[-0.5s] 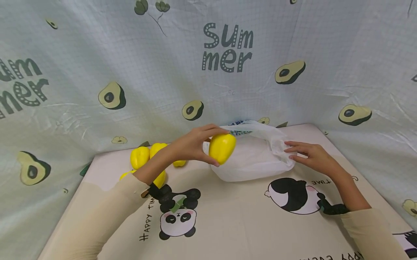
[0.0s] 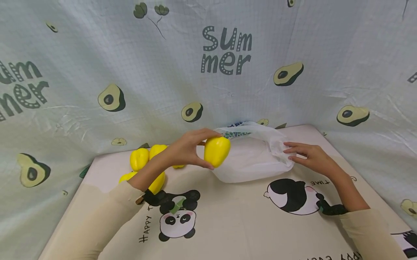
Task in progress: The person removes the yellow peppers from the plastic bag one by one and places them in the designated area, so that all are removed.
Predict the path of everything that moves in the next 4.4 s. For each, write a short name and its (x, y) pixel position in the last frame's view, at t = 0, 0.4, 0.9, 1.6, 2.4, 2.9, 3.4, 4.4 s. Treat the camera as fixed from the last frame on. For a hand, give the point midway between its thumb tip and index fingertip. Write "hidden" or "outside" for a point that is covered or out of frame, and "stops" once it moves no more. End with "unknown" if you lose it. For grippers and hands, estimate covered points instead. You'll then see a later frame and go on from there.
yellow bell pepper: (217, 151) (210, 151) (200, 154) (191, 157) (184, 161) (180, 165) (179, 171) (180, 172)
left hand: (215, 153) (208, 153) (199, 155) (189, 157) (182, 161) (178, 166) (177, 170) (179, 171)

